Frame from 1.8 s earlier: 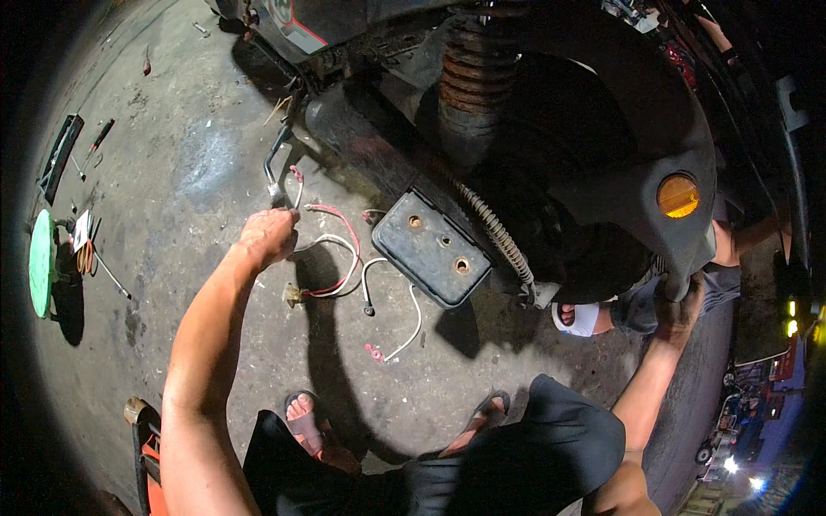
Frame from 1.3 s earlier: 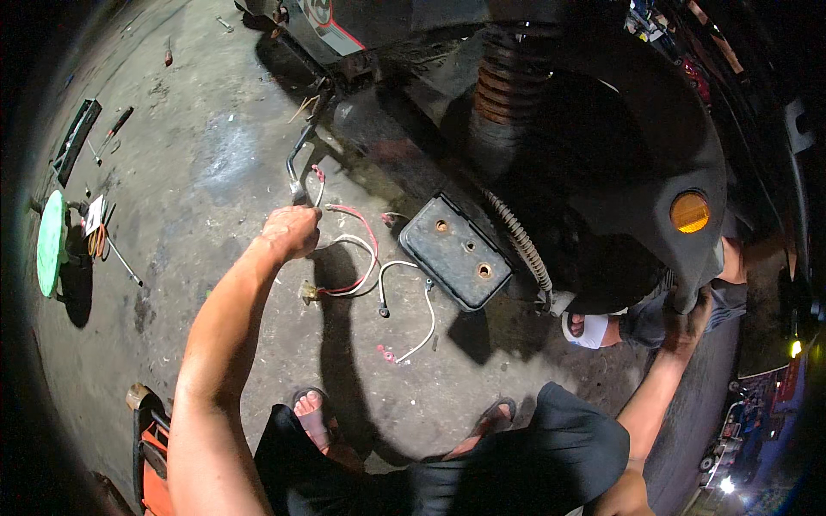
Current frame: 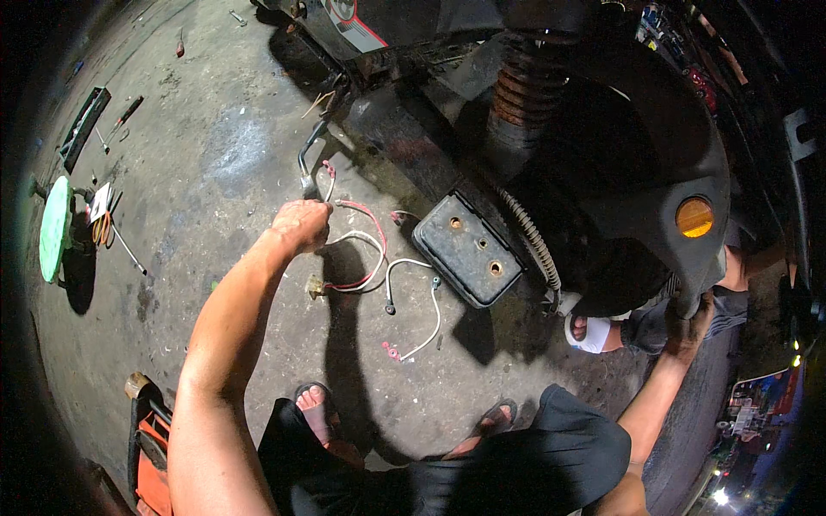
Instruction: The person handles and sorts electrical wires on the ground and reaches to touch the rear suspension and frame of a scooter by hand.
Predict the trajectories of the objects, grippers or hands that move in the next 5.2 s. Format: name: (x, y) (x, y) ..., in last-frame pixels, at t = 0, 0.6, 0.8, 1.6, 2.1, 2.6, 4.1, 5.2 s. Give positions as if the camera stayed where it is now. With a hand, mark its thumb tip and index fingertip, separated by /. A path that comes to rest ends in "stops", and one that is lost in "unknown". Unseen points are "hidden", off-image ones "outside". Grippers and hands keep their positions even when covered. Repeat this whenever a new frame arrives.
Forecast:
black plastic scooter mudguard with orange reflector: (679, 182) (679, 183) (681, 185) (670, 175) (679, 181) (685, 181) (673, 165) (674, 178)
left hand: (318, 227)/(321, 219) (317, 229)/(319, 218) (319, 227)/(318, 222) (314, 226)/(317, 218) (317, 233)/(315, 225) (309, 239)/(310, 232) (311, 238)/(310, 230) (315, 237)/(317, 229)
right hand: (705, 287)/(696, 272) (703, 287)/(696, 273) (704, 289)/(697, 274) (708, 281)/(700, 265) (717, 281)/(706, 269) (726, 279)/(715, 269) (715, 188)/(695, 141) (717, 279)/(710, 257)

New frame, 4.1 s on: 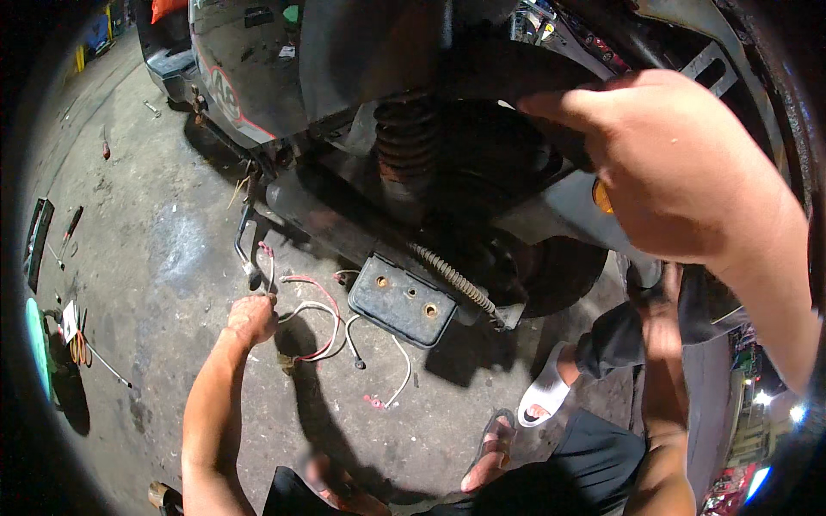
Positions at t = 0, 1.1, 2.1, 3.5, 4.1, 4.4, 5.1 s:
black plastic scooter mudguard with orange reflector: (578, 161) (591, 161) (599, 156) (592, 160) (595, 152) (606, 147) (609, 144)
left hand: (271, 317)/(268, 310) (274, 315)/(274, 307) (274, 315)/(271, 304) (287, 311)/(284, 304) (283, 311)/(281, 305) stops
right hand: (626, 168)/(596, 129) (662, 239)/(649, 221) (665, 245)/(655, 232) (664, 238)/(652, 225) (665, 239)/(652, 227) (664, 243)/(653, 234) (663, 246)/(648, 236)

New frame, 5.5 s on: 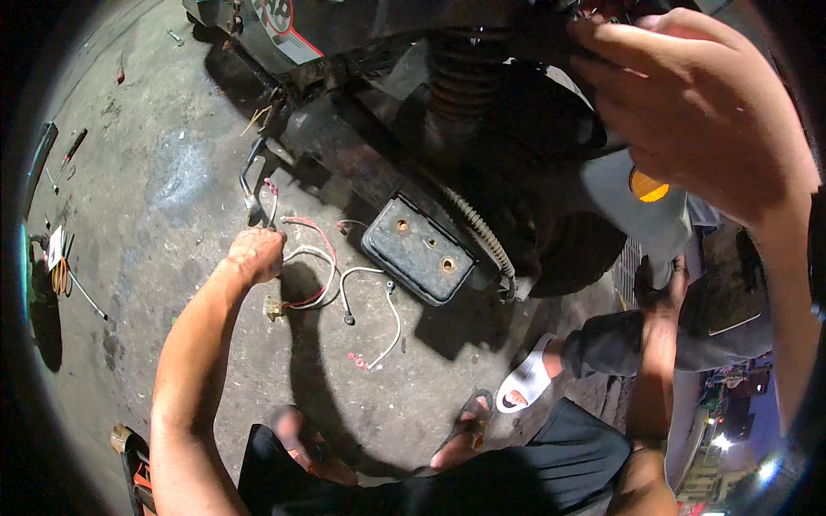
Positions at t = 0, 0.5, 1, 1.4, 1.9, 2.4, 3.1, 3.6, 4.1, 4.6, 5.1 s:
black plastic scooter mudguard with orange reflector: (622, 184) (628, 157) (626, 151) (615, 158) (615, 155) (617, 155) stops
right hand: (675, 253)/(656, 246) (670, 252)/(662, 236) (670, 252)/(660, 239) (669, 248)/(656, 227) (669, 244)/(656, 222) (670, 244)/(656, 222) (670, 244)/(661, 231) stops

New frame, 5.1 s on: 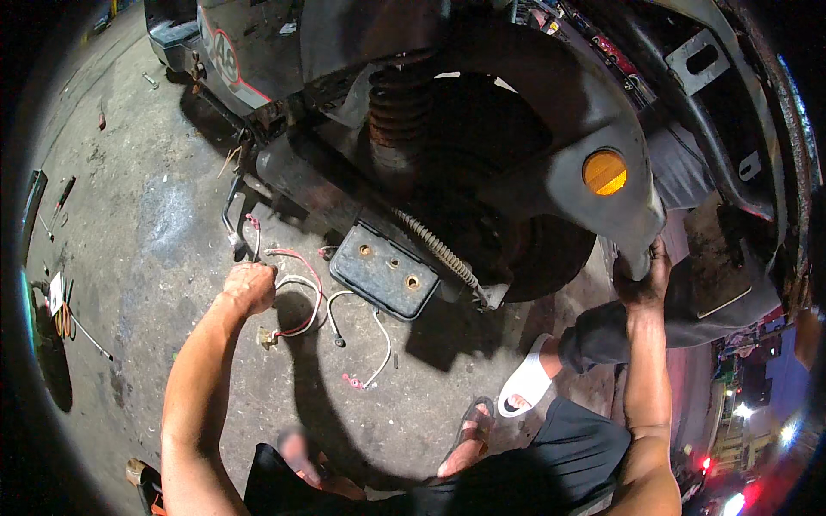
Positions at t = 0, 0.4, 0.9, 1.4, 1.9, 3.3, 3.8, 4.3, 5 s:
black plastic scooter mudguard with orange reflector: (591, 141) (592, 142) (591, 142) (592, 142) (590, 139) (595, 144) (595, 140) (593, 143) (548, 155)
left hand: (266, 290)/(265, 282) (266, 288)/(266, 282) (268, 290)/(268, 285) (272, 293)/(272, 286) (266, 302)/(263, 298) (265, 310)/(264, 305) stops
right hand: (653, 231)/(642, 222) (650, 234)/(642, 223) (649, 237)/(643, 222) (652, 233)/(643, 223) (651, 234)/(643, 223) (652, 235)/(642, 224) (647, 235)/(637, 224) (650, 229)/(636, 221) (636, 224)/(627, 208)

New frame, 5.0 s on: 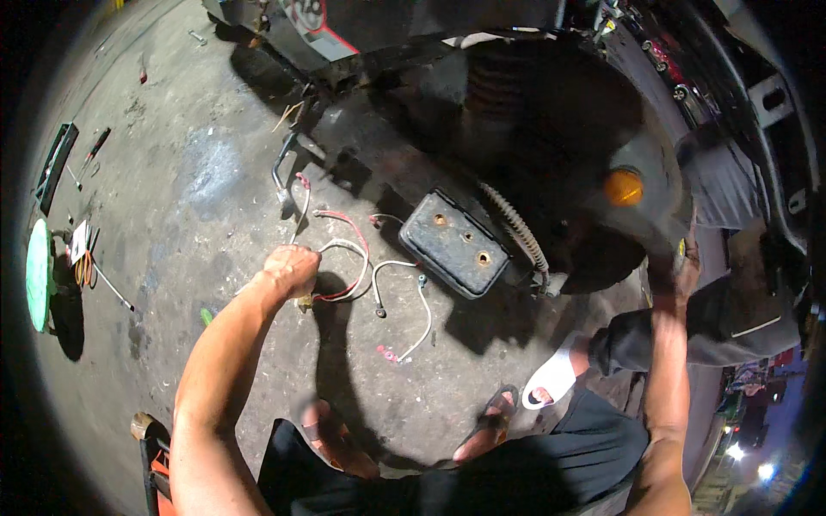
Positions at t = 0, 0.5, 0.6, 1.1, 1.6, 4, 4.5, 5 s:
black plastic scooter mudguard with orange reflector: (614, 155) (651, 159) (660, 165) (651, 166) (681, 180) hidden (658, 197) (645, 165)
left hand: (308, 271)/(308, 266) (308, 272)/(309, 267) (311, 269)/(312, 266) (301, 271)/(301, 267) (308, 270)/(309, 265) (340, 269)/(342, 260) (333, 276)/(334, 266) (332, 274)/(322, 269)
right hand: (688, 237)/(682, 221) (679, 250)/(697, 236) (686, 256)/(701, 242) (703, 262)/(706, 244) (689, 265)/(704, 251) unknown

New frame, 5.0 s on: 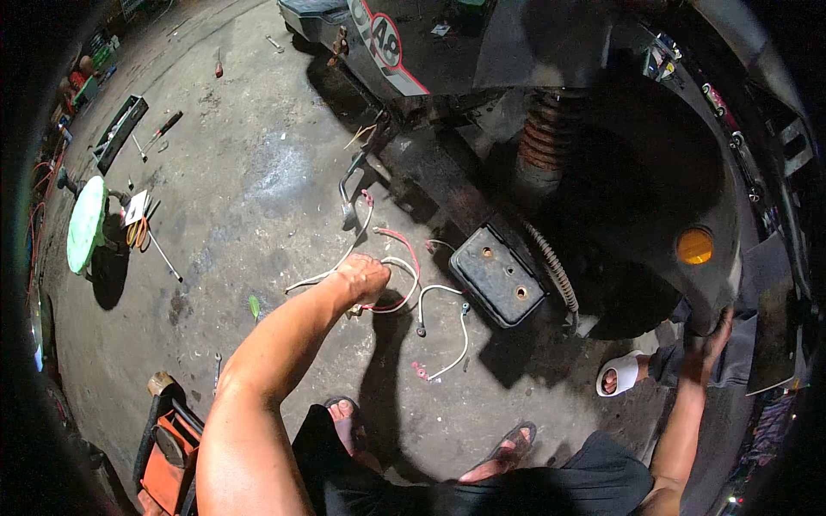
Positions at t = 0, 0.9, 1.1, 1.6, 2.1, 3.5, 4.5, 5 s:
right hand: (718, 306)/(718, 293) (708, 310)/(710, 295) (705, 307)/(710, 292) (695, 311)/(703, 298) (725, 309)/(717, 296) (699, 301)/(704, 289) (717, 300)/(706, 289) (684, 226)/(663, 195)

